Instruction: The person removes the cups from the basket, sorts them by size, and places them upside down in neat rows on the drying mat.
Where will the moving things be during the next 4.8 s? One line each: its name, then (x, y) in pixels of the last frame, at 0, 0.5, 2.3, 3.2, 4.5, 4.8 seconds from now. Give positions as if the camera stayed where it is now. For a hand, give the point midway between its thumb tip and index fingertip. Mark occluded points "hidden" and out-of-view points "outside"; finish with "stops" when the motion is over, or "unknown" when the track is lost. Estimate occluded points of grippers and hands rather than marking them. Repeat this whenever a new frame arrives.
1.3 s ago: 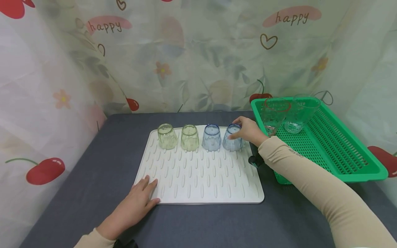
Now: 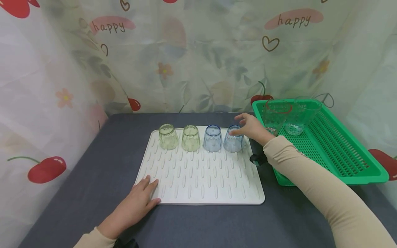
tall pink cup: (275, 119) (275, 119) (275, 119) (276, 120) (288, 117) (288, 112)
right hand: (231, 125) (236, 112) (274, 104) (276, 109) (291, 104) (291, 97)

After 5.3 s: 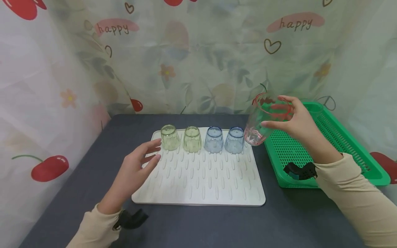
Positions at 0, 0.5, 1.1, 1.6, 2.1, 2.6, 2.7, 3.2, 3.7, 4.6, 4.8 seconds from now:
tall pink cup: (265, 121) (238, 136) (217, 157) (213, 165) (210, 163) (207, 162) (207, 161) (203, 158) (208, 155) (218, 173) (217, 172)
left hand: (163, 149) (177, 143) (204, 152) (208, 156) (207, 157) (203, 153) (201, 152) (195, 149) (177, 141) (162, 163) (162, 168)
right hand: (268, 109) (240, 128) (217, 151) (212, 158) (210, 158) (207, 170) (206, 173) (211, 173) (219, 167) (224, 156) (222, 154)

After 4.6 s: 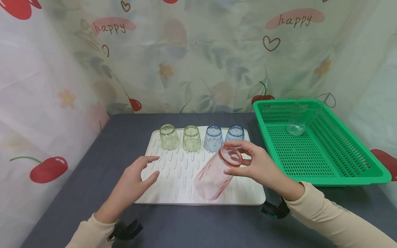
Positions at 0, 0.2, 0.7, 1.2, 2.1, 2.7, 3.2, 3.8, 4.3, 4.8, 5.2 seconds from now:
tall pink cup: (217, 173) (216, 171) (213, 168) (206, 164) (194, 164) (191, 161) stops
left hand: (161, 163) (161, 168) (163, 177) (163, 185) stops
right hand: (223, 156) (222, 154) (217, 151) (207, 148) (191, 149) (187, 147) (184, 147) (183, 147) (184, 147) (184, 145) (193, 138)

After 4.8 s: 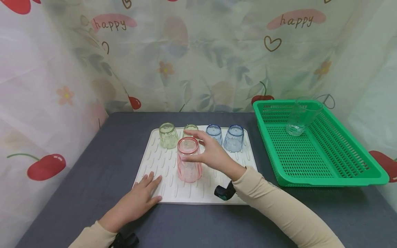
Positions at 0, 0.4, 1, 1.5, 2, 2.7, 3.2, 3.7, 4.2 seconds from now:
right hand: (184, 144) (193, 137) (227, 120) (270, 98) (305, 81) (313, 92) (309, 101) (306, 103) (304, 104)

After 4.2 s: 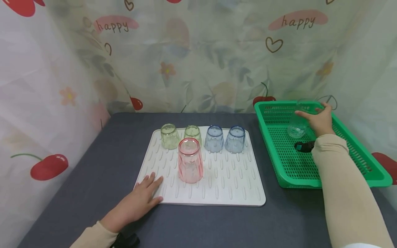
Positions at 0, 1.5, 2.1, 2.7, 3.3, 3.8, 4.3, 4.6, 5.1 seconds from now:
tall clear cup: (303, 119) (300, 121) (305, 117) (275, 122) (243, 147) (223, 165) (217, 174) (216, 175) (213, 179)
left hand: (164, 186) (154, 174) (142, 152) (149, 145) (175, 157) (198, 164) (208, 168) (210, 169) (209, 172)
right hand: (306, 106) (301, 101) (306, 95) (283, 104) (244, 137) (222, 159) (215, 168) (212, 170) (211, 171)

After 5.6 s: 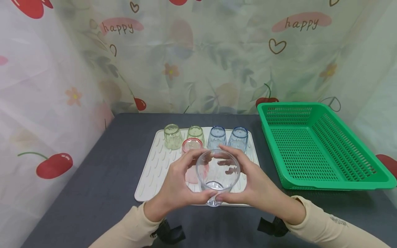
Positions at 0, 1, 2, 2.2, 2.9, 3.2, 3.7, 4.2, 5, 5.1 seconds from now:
tall clear cup: (217, 176) (210, 170) (218, 160) (225, 154) (230, 175) (238, 177) (236, 169) (237, 165) (234, 161) (234, 161)
left hand: (213, 169) (203, 159) (174, 144) (163, 143) (153, 150) (162, 161) (171, 173) (173, 179) unknown
right hand: (216, 169) (212, 185) (227, 179) (234, 172) (247, 164) (245, 162) (241, 154) (237, 150) (232, 146) (232, 146)

